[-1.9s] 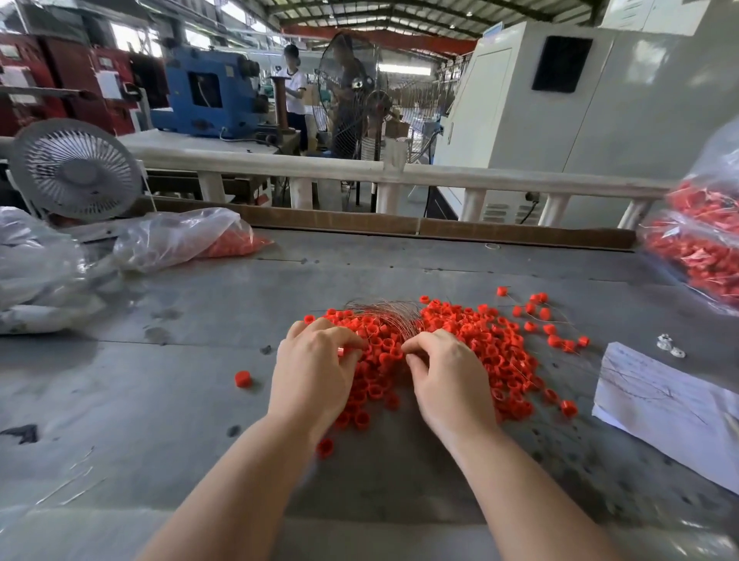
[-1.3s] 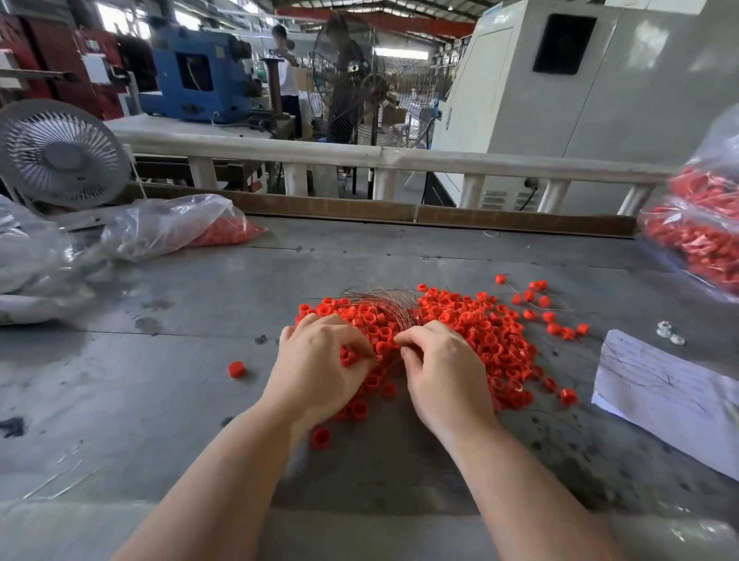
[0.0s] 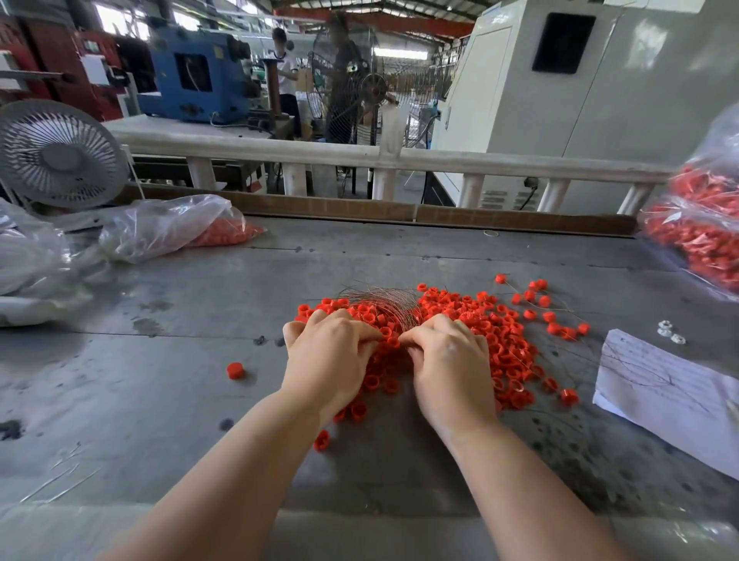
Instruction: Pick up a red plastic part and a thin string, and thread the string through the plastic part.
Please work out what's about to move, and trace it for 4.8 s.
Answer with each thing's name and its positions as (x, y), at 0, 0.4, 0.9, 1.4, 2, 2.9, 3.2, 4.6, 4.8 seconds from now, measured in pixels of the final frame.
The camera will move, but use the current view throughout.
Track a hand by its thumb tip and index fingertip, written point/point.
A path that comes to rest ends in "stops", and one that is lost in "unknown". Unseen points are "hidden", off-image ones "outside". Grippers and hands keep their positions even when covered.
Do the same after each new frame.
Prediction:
left hand: (378, 325)/(387, 322) (390, 333)/(391, 322) (382, 334)/(381, 325) (383, 328)/(386, 313) (375, 323)/(379, 306) (399, 336)/(407, 321) (397, 337)/(402, 324) (382, 331)/(386, 318) (386, 331)/(389, 318)
right hand: (415, 344)/(396, 333) (413, 343)/(397, 338) (421, 334)/(400, 325) (433, 335)/(420, 329) (415, 332)/(408, 326) (420, 325)/(409, 316) (414, 328)/(405, 321) (411, 334)/(396, 322) (416, 333)/(403, 324)

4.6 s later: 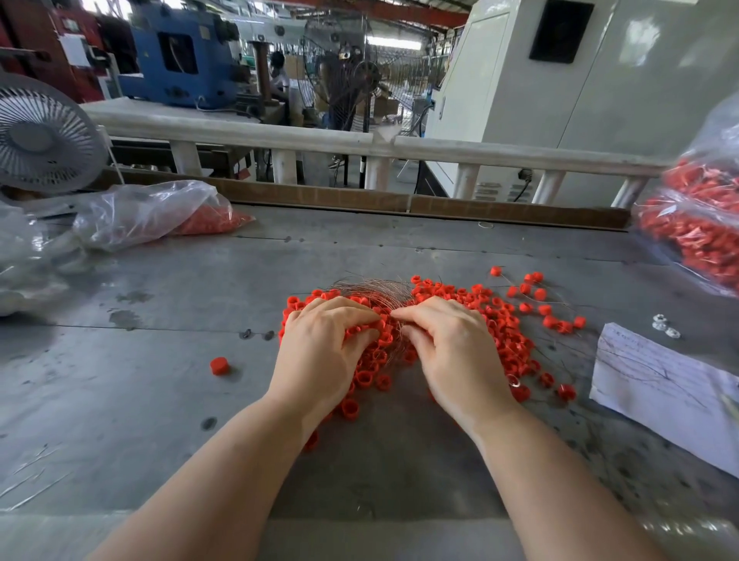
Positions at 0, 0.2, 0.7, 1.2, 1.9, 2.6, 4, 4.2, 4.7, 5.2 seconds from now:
red hollow plastic cap: hidden hidden hidden hidden (367, 316) (381, 320) (373, 311) stops
thin copper-colored string: hidden hidden hidden hidden (409, 315) (395, 321) (409, 306) (408, 307) (403, 312) (399, 315)
left hand: (375, 324)/(379, 311) (379, 324)/(383, 311) (378, 324)/(381, 314) (385, 336)/(392, 325) (373, 324)/(378, 301) (376, 327)/(380, 312) (370, 318)/(379, 298) (371, 318)/(381, 297) (368, 312)/(381, 301) (365, 312)/(380, 296)
right hand: (405, 327)/(390, 315) (410, 326)/(397, 317) (411, 327)/(398, 320) (418, 323)/(405, 323) (419, 316)/(406, 314) (392, 326)/(394, 319) (417, 304)/(407, 304) (413, 305)/(407, 310) (406, 309)/(399, 312) (400, 310)/(395, 316)

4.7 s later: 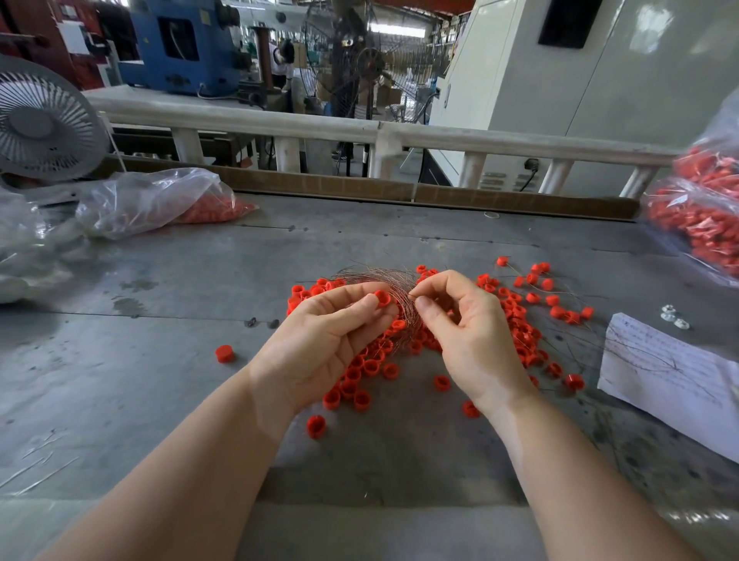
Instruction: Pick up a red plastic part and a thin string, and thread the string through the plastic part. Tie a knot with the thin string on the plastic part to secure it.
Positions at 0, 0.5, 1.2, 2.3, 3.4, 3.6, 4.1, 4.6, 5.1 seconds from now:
right hand: (413, 297)/(406, 301) (407, 299)/(403, 304) (413, 295)/(402, 297) (403, 302)/(396, 306) (400, 308)/(395, 313) (400, 311)/(395, 314) (401, 309)/(396, 312) (400, 304)/(399, 309) (400, 306)/(402, 310)

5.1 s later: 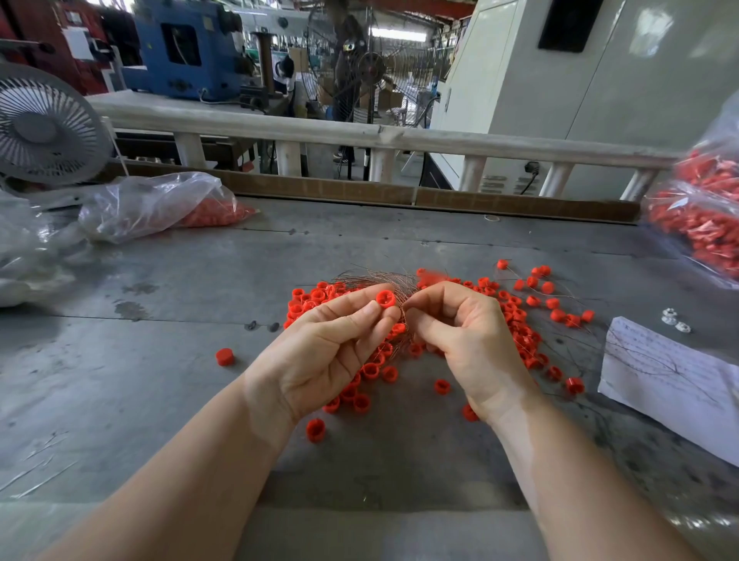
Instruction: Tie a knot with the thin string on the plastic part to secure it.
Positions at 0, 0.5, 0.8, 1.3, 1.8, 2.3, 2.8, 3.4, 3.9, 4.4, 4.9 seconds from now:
left hand: (378, 312)/(396, 288) (381, 318)/(399, 290) (384, 317)/(400, 293) (383, 316)/(395, 297) (382, 313)/(393, 294) (381, 314)/(395, 296) (381, 310)/(392, 294) (382, 314)/(395, 299) stops
right hand: (399, 310)/(401, 313) (398, 311)/(404, 306) (396, 315)/(408, 306) (399, 307)/(397, 301) (405, 307)/(400, 302) (400, 300)/(392, 298) (394, 312)/(397, 304) (402, 318)/(396, 322) (411, 321)/(399, 322) stops

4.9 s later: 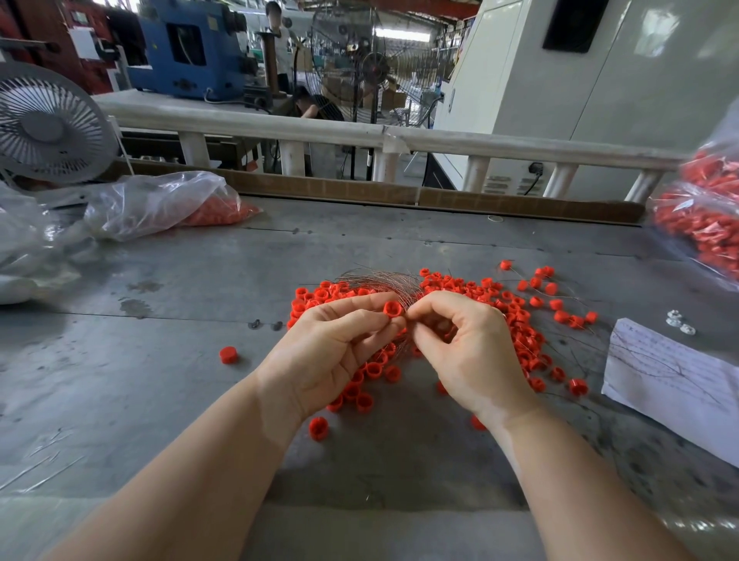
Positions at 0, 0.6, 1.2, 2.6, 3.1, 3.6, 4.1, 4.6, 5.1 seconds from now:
red hollow plastic cap: (393, 309) (390, 304) (394, 307) (393, 307) (391, 303) (393, 302) (392, 301) (381, 296) (373, 294)
left hand: (388, 321)/(401, 303) (386, 315)/(400, 299) (383, 317)/(400, 301) (385, 321)/(402, 302) (385, 314)/(402, 295) (388, 311)/(405, 295) (390, 310)/(402, 294) (379, 302)/(387, 288) (372, 302)/(381, 288)
right hand: (413, 321)/(401, 320) (403, 316)/(398, 316) (412, 317)/(402, 315) (411, 311)/(405, 308) (411, 309)/(398, 305) (399, 318)/(417, 308) (400, 322)/(406, 315) (401, 332)/(400, 332) (404, 330)/(403, 325)

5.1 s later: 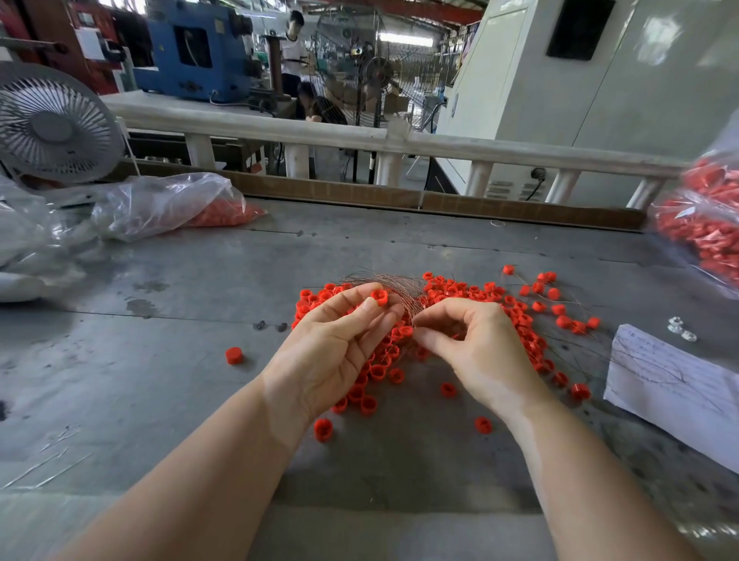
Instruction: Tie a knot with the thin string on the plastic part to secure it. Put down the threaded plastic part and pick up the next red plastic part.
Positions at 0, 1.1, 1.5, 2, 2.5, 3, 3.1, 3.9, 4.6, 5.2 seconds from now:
red hollow plastic cap: (379, 297) (387, 300) (391, 300) (393, 301) (399, 304) stops
thin copper-colored string: (405, 312) (410, 309) (413, 309) (415, 310) (417, 314) stops
left hand: (378, 305)/(386, 291) (385, 304)/(391, 290) (387, 306)/(398, 289) (390, 308)/(400, 294) (394, 312)/(403, 297) (397, 310)/(408, 299) (396, 311)/(407, 299) (399, 313)/(414, 300) (400, 313)/(417, 300) (397, 313)/(410, 295)
right hand: (408, 334)/(408, 329) (443, 343)/(442, 337) (443, 342)/(440, 338) (430, 309)/(435, 306) (437, 308)/(430, 304) (424, 307)/(427, 296) (431, 305)/(428, 298) (439, 302)/(429, 295) (437, 301)/(429, 294) (416, 300)/(420, 299)

